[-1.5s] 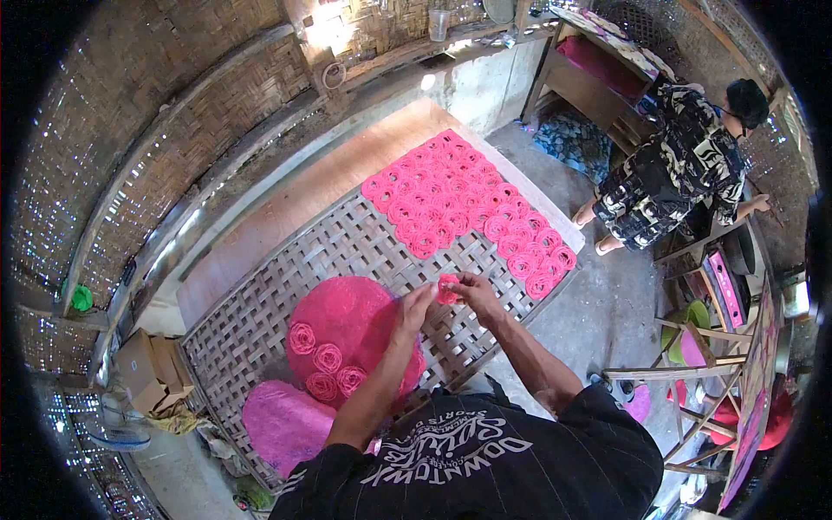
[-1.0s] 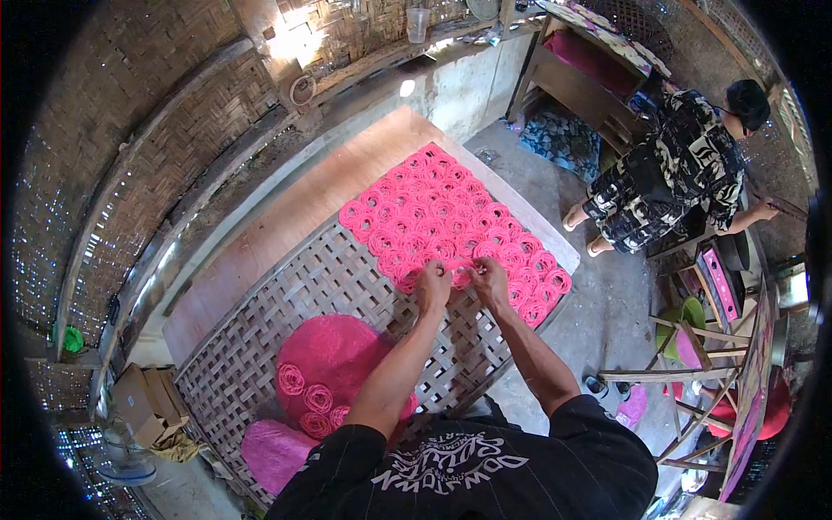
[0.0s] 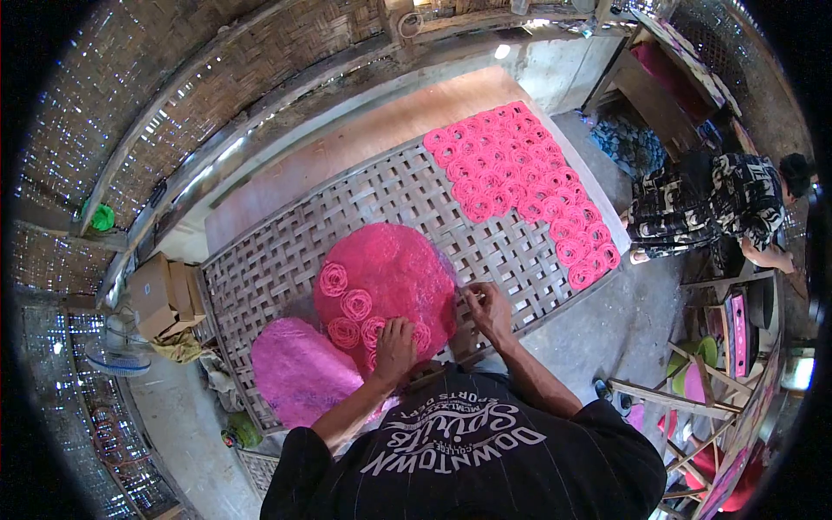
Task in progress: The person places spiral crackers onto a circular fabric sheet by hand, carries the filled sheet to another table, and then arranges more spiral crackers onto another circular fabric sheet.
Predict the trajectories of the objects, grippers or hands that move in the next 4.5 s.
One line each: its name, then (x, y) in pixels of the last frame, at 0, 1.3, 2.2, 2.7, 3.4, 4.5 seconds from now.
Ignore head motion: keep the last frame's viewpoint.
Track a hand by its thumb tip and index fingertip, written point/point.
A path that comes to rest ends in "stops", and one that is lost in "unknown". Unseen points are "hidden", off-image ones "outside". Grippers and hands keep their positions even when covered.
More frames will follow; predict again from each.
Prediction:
pink spiral cracker: (417, 338) (524, 242) (478, 209) (478, 209) (478, 209) hidden
pink spiral cracker: (356, 304) (356, 304) (356, 304) (356, 299) (482, 253) (485, 226)
left hand: (413, 343)/(411, 326) (497, 235)/(492, 233) (351, 311)/(334, 314) (356, 299)/(347, 296) (468, 254)/(464, 250) (460, 406)/(454, 401)
right hand: (469, 293)/(472, 290) (523, 237)/(522, 231) (511, 253)/(513, 243) (482, 276)/(481, 267) (485, 249)/(485, 251) (565, 314)/(567, 309)

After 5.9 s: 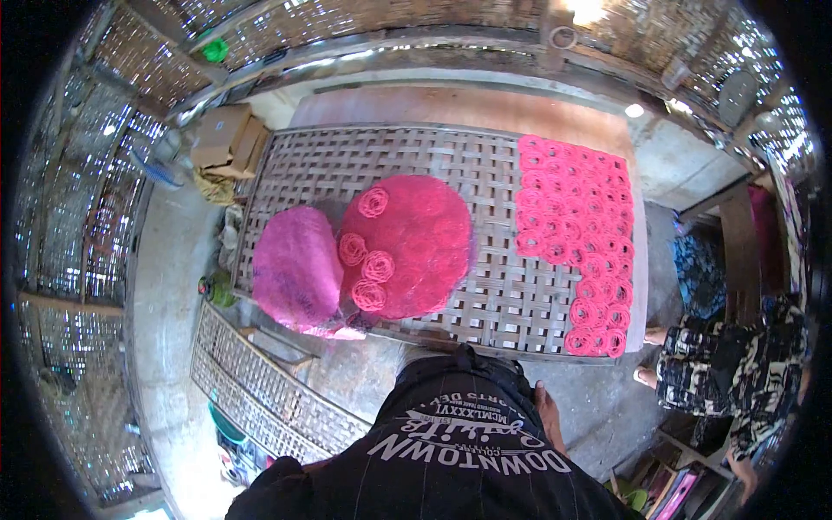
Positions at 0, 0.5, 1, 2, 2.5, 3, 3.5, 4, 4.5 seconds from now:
pink spiral cracker: (351, 248) (351, 248) (355, 253) (507, 301) (549, 290) (569, 285) (570, 276) (575, 271) (573, 268)
left hand: (375, 402)/(379, 412) (346, 255)/(349, 232) (348, 253)/(350, 237) (493, 322)/(495, 299) (535, 279)/(534, 278) (561, 266)/(562, 266) (561, 271)/(561, 264) (567, 264)/(565, 255) (498, 253)/(494, 244)
right hand: (544, 381)/(533, 388) (534, 316)/(532, 311) (526, 323)/(529, 316) (510, 280)/(500, 285) (555, 295)/(555, 287) (577, 284)/(581, 281) (582, 274)/(583, 270) (583, 271)/(588, 265) (588, 273)/(599, 267)

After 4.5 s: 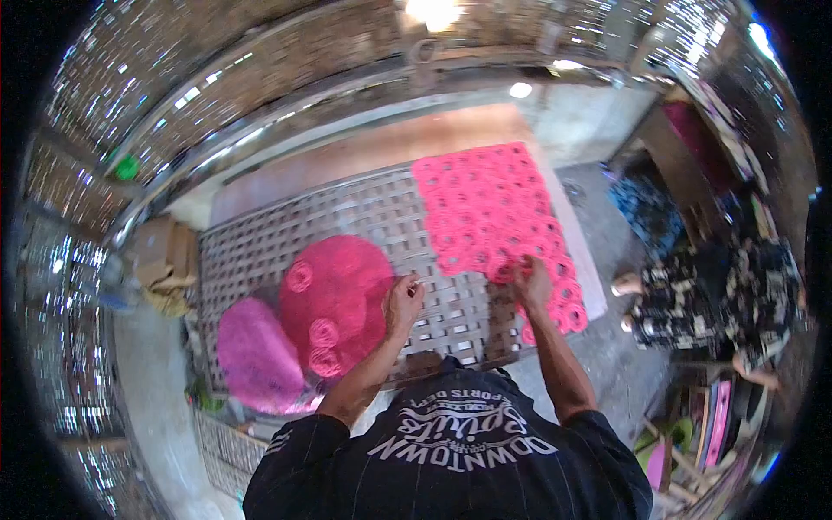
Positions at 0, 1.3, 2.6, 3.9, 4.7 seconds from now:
pink spiral cracker: (299, 276) (369, 293) (471, 281) (471, 281) hidden
pink spiral cracker: (324, 333) (324, 333) (324, 333) (381, 311) (463, 291)
pink spiral cracker: (324, 361) (324, 361) hidden hidden (439, 312)
round pink fabric sheet: (338, 299) (338, 299) (338, 299) (341, 286) (377, 275)
left hand: (421, 285)/(415, 277) (352, 281)/(362, 284) (335, 340)/(323, 334) (349, 311)/(368, 298) (445, 317)/(446, 305)
right hand: (518, 268)/(527, 257) (419, 310)/(416, 298) (473, 299)/(478, 293) (398, 311)/(389, 306) (472, 284)/(472, 282)

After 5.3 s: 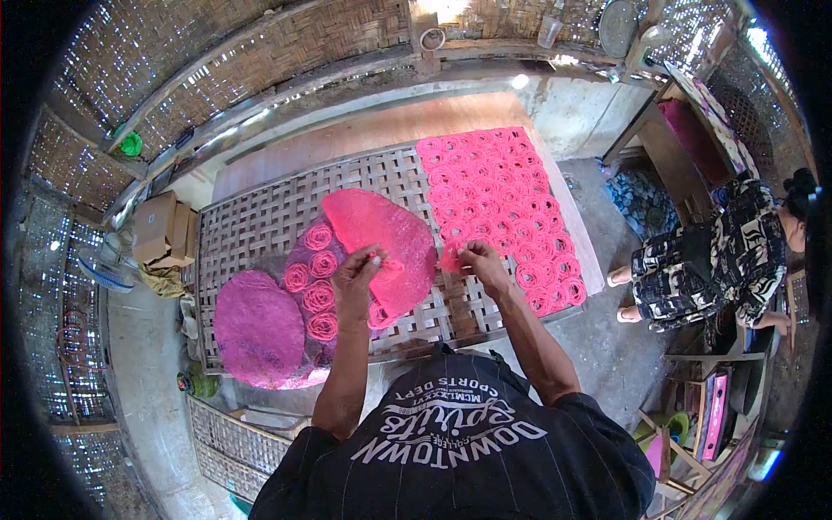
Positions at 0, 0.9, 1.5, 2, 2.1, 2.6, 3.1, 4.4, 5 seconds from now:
pink spiral cracker: (387, 268) (426, 281) (452, 273) (477, 282) (478, 284) (516, 269) (506, 264) (478, 248) (478, 248)
round pink fabric sheet: (383, 240) (383, 240) (383, 240) (383, 240) (383, 240) (383, 240) (385, 238) (235, 289) (260, 326)
left hand: (377, 261)/(376, 248) (411, 273)/(414, 242) (438, 266)/(440, 242) (461, 279)/(459, 258) (462, 280)/(459, 261) (451, 290)/(449, 280) (424, 299)/(421, 285) (215, 345)/(216, 335) (322, 323)/(308, 318)
right hand: (461, 251)/(461, 252) (448, 261)/(426, 269) (469, 275)/(471, 271) (488, 264)/(489, 262) (491, 267)/(491, 266) (517, 261)/(522, 255) (513, 260)/(518, 253) (486, 273)/(488, 265) (405, 293)/(403, 285)

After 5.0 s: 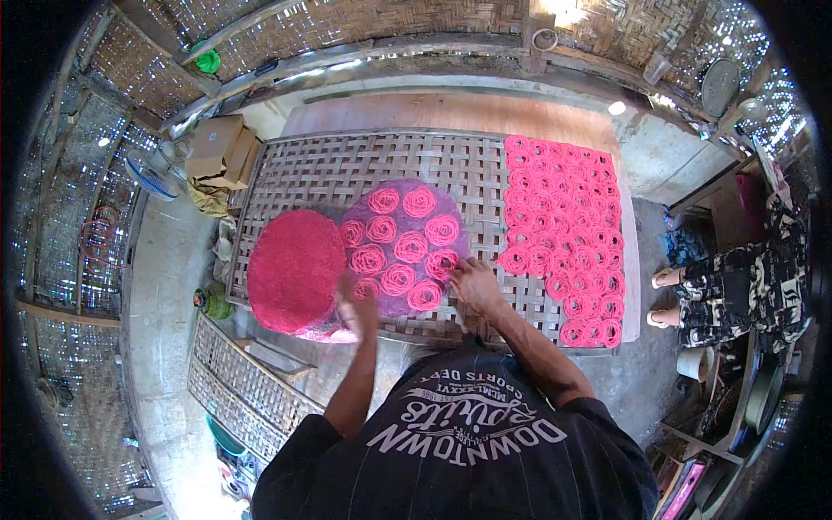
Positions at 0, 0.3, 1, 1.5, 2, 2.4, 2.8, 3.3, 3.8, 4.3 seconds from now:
pink spiral cracker: (442, 264) (438, 264) (490, 259) (540, 278) (541, 284) (541, 284) (541, 284) (541, 284) hidden hidden
pink spiral cracker: (425, 295) (425, 295) (425, 295) (425, 295) (425, 295) (432, 306) (483, 318) (503, 294) (517, 286) (513, 284)
left hand: (363, 287)/(351, 278) (425, 291)/(423, 277) (485, 257)/(487, 245) (532, 282)/(538, 263) (426, 296)/(438, 280) (424, 307)/(429, 300) (482, 327)/(483, 318) (491, 289)/(494, 285) (505, 275)/(501, 269) (433, 237)/(424, 226)
right hand: (456, 283)/(456, 274) (448, 281)/(448, 273) (506, 254)/(503, 255) (547, 285)/(554, 279) (532, 297)/(538, 290) (487, 313)/(490, 309) (493, 306)/(480, 320) (513, 294)/(507, 293) (524, 285)/(531, 280) (529, 296)/(537, 291)

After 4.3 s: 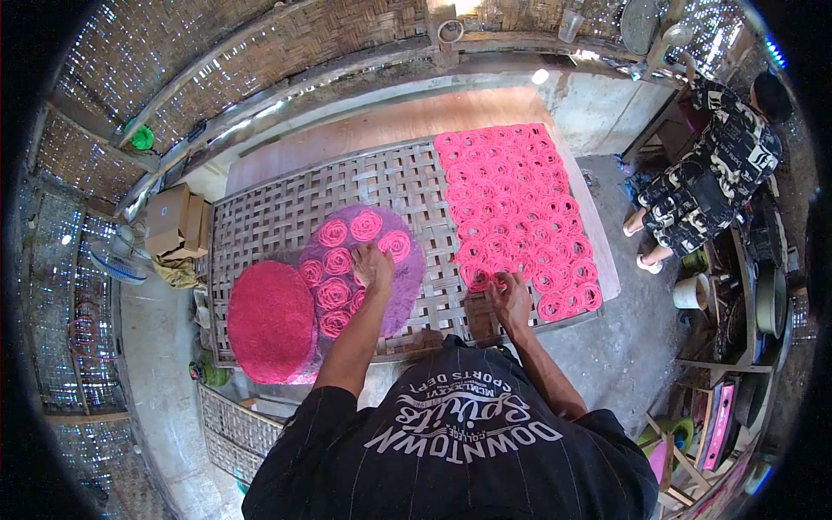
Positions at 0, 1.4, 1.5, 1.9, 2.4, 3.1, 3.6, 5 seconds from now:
pink spiral cracker: (394, 244) (519, 299) (522, 295) stops
pink spiral cracker: (369, 270) (369, 270) (369, 270) (369, 270) (369, 270) (373, 275) (390, 300) (499, 293)
left hand: (386, 254)/(374, 246) (514, 291)/(508, 287) (516, 288)/(511, 283) (450, 290)/(442, 277) (364, 275)/(358, 259) (369, 271)/(366, 268) (391, 327)/(396, 317) (421, 290)/(423, 274)
right hand: (493, 284)/(500, 277) (528, 297)/(533, 296) (529, 293)/(537, 290) (529, 295)/(539, 289) (487, 308)/(496, 301) (417, 331)/(425, 327) (404, 289)/(401, 301) (503, 305)/(513, 303)

